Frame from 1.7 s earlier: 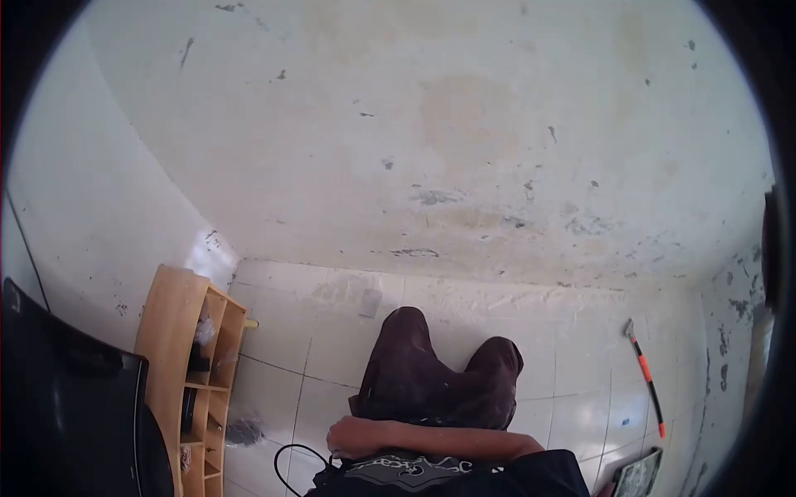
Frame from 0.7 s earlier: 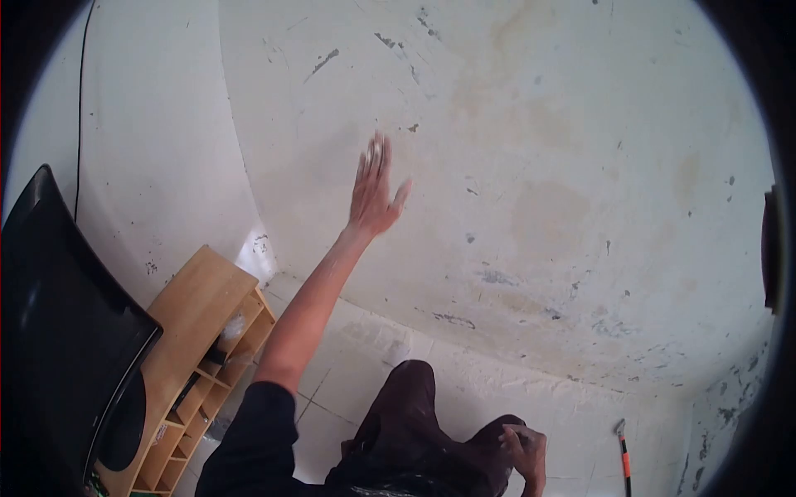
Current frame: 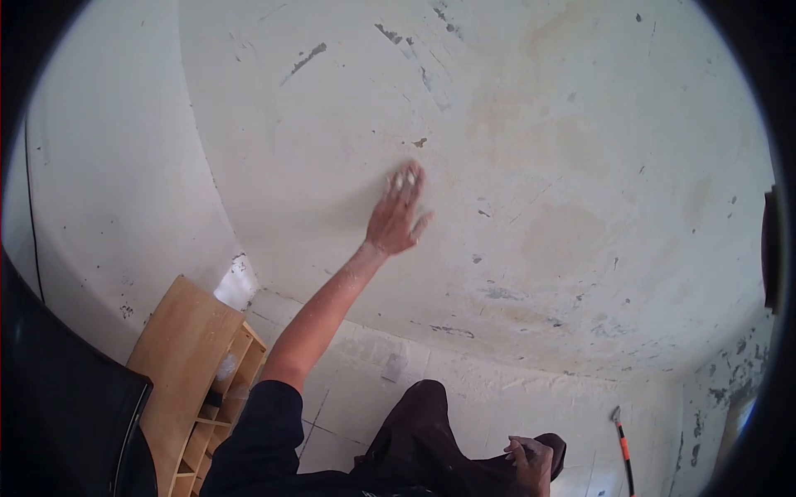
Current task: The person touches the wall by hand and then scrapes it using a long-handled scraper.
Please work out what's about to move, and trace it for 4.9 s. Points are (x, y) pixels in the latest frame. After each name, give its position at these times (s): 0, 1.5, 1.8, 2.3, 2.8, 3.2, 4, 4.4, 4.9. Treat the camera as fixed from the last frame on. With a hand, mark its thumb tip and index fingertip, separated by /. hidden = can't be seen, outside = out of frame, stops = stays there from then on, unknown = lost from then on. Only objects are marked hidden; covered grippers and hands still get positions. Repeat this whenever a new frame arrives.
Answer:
small pale piece of sandpaper: (393, 367) (393, 367) (396, 363) (397, 368) (384, 397) (381, 395) (405, 422) stops
left hand: (432, 210)/(418, 166) (402, 381)/(398, 372) (399, 371)/(383, 364) (404, 376)/(391, 363) (387, 390)/(383, 383) (388, 398)/(391, 394) (418, 405)/(422, 393) (553, 335)/(574, 310) (560, 337)/(585, 307)
right hand: (518, 443)/(513, 438) (539, 465)/(539, 457) (555, 461)/(555, 454) (540, 460)/(538, 455) (495, 462)/(496, 450) (481, 450)/(481, 440) (571, 479)/(568, 481) (605, 459)/(611, 456) (613, 450)/(622, 441)

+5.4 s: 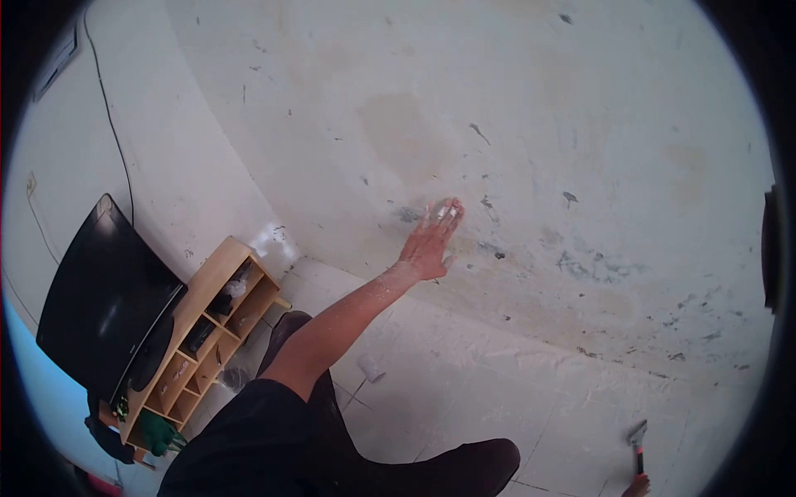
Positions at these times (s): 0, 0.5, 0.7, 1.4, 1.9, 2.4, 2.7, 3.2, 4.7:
long-handled orange and black scraper: (639, 467) (697, 414) (687, 366) (246, 221) (262, 220) (278, 231) (271, 230) (293, 228) (298, 223)
left hand: (456, 255)/(458, 206) (433, 265)/(429, 211) (382, 248)/(364, 190) (254, 183)/(267, 186) (242, 181)/(257, 172) (272, 186)/(285, 190) (279, 187)/(289, 190) (293, 189)/(306, 191) (293, 185)/(304, 189)
right hand: (640, 480)/(646, 474) (683, 428)/(702, 414) (663, 392)/(697, 359) (263, 240)/(274, 211) (320, 348)/(331, 349) (331, 355)/(339, 336) (302, 359)/(323, 335) (330, 350)/(343, 336) (357, 329)/(362, 305)

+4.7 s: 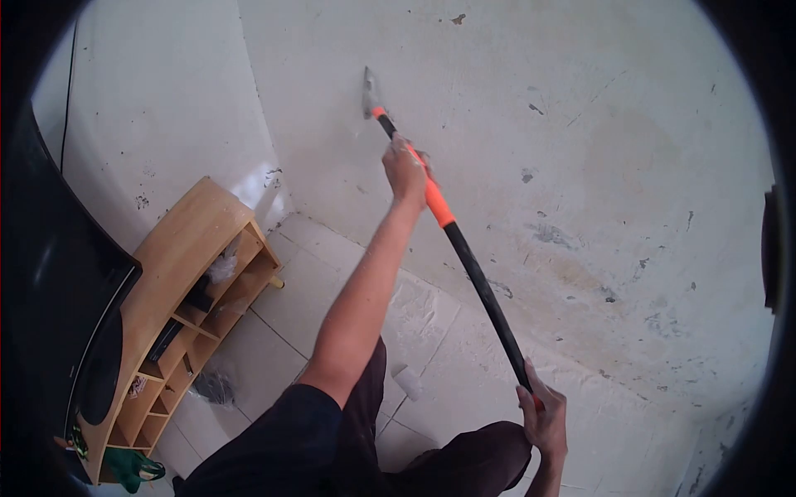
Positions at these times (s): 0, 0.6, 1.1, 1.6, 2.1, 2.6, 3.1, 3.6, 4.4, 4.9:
long-handled orange and black scraper: (448, 224) (488, 256) (411, 186) (460, 221) (417, 190) (381, 159) (506, 263) (378, 174) (538, 320) (510, 306)
left hand: (397, 134)/(413, 146) (435, 153)/(453, 165) (361, 99)/(377, 110) (404, 123)/(424, 132) (371, 104)/(387, 112) (337, 77)/(352, 87) (462, 167)/(475, 177) (335, 95)/(351, 104) (529, 231)/(533, 245) (515, 233)/(513, 241)
right hand: (521, 394)/(529, 363) (543, 449)/(553, 420) (499, 368)/(507, 340) (536, 419)/(547, 390) (501, 390)/(512, 361) (482, 364)/(489, 326) (564, 454)/(572, 429) (476, 356)/(484, 325) (537, 467)/(532, 467) (507, 432)/(503, 440)

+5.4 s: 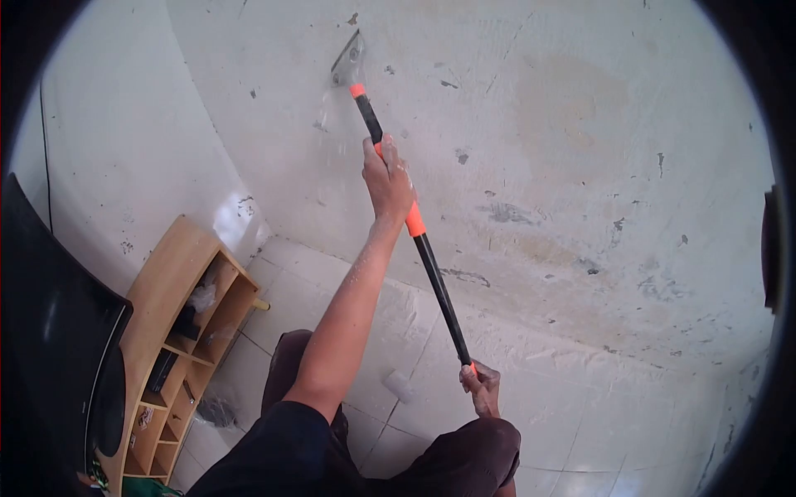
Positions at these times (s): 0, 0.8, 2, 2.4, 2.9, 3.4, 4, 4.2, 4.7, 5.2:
long-handled orange and black scraper: (413, 219) (438, 263) (453, 250) (414, 190) (462, 284) (436, 246) (425, 230) (450, 269) (424, 230) (430, 238)
left hand: (389, 138)/(396, 153) (421, 190)/(420, 197) (433, 164)/(436, 176) (378, 94)/(388, 112) (443, 202)/(444, 210) (413, 158)/(416, 173) (396, 129)/(403, 146) (429, 181)/(431, 193) (398, 138)/(401, 151) (404, 149)/(405, 159)
right hand: (465, 367)/(462, 375) (465, 405)/(458, 412) (483, 413)/(478, 429) (481, 369)/(479, 386) (484, 419)/(480, 419) (463, 399)/(458, 402) (471, 392)/(468, 396) (479, 410)/(475, 411) (461, 394)/(457, 392) (468, 402)/(462, 407)

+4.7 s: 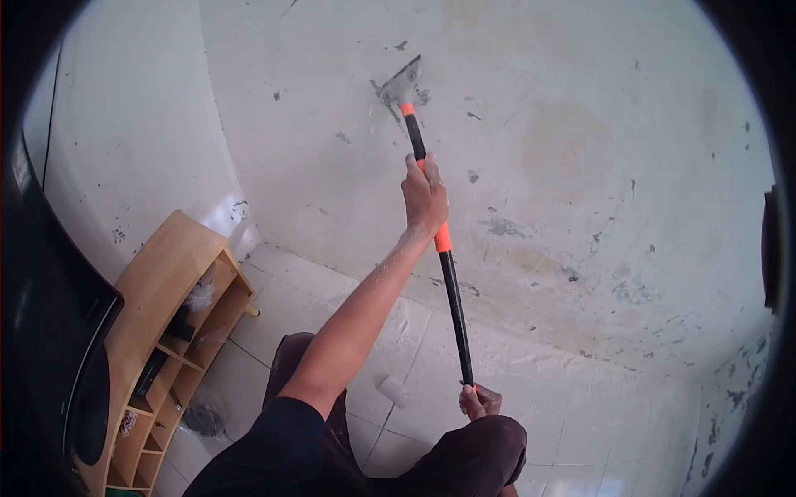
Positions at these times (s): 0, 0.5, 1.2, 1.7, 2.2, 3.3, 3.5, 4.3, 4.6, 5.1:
long-handled orange and black scraper: (442, 236) (447, 243) (479, 297) (445, 206) (460, 238) (507, 312) (483, 295) (502, 321) (481, 314) (431, 255)
left hand: (430, 156)/(428, 167) (437, 165)/(433, 174) (482, 229)/(477, 236) (434, 119)/(432, 134) (447, 159)/(443, 169) (488, 254)/(488, 262) (455, 234)/(455, 242) (482, 261)/(481, 267) (467, 251)/(466, 259) (404, 189)/(407, 200)
right hand: (466, 387)/(460, 387) (473, 394)/(466, 400) (487, 427)/(480, 437) (479, 361)/(469, 366) (483, 388)/(476, 398) (551, 418)/(550, 432) (543, 402)/(547, 418) (542, 424)/(543, 437) (513, 427)/(514, 432) (492, 371)/(493, 383)

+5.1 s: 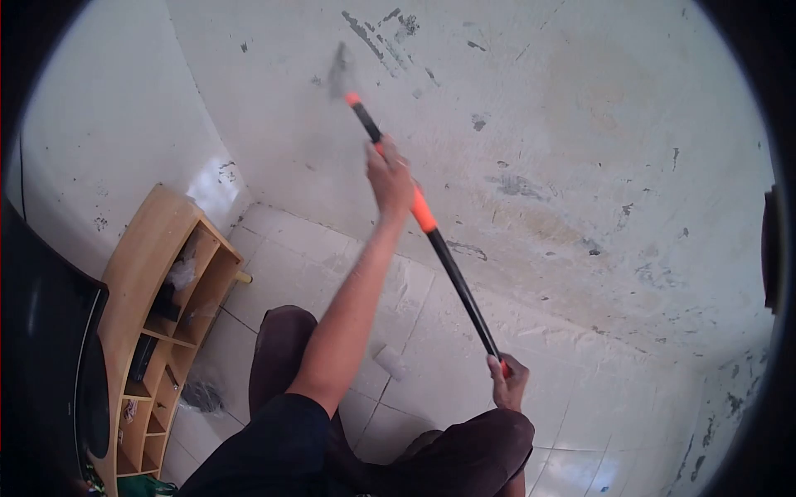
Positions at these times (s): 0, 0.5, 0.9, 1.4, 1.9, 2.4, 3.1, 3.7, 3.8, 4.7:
long-handled orange and black scraper: (425, 219) (484, 288) (492, 296) (412, 186) (490, 288) (383, 171) (484, 297) (381, 188) (372, 186) (479, 295)
left hand: (390, 139)/(395, 151) (468, 209)/(465, 216) (481, 220)/(476, 227) (373, 94)/(381, 111) (471, 205)/(469, 216) (341, 91)/(344, 101) (460, 219)/(459, 228) (337, 118)/(348, 129) (328, 114)/(340, 126) (452, 225)/(455, 235)
right hand: (495, 357)/(495, 368) (504, 412)/(503, 423) (504, 413)/(500, 423) (485, 350)/(487, 358) (517, 406)/(512, 414) (467, 326)/(467, 341) (518, 419)/(513, 424) (479, 328)/(485, 346) (473, 324)/(481, 346) (504, 408)/(504, 413)

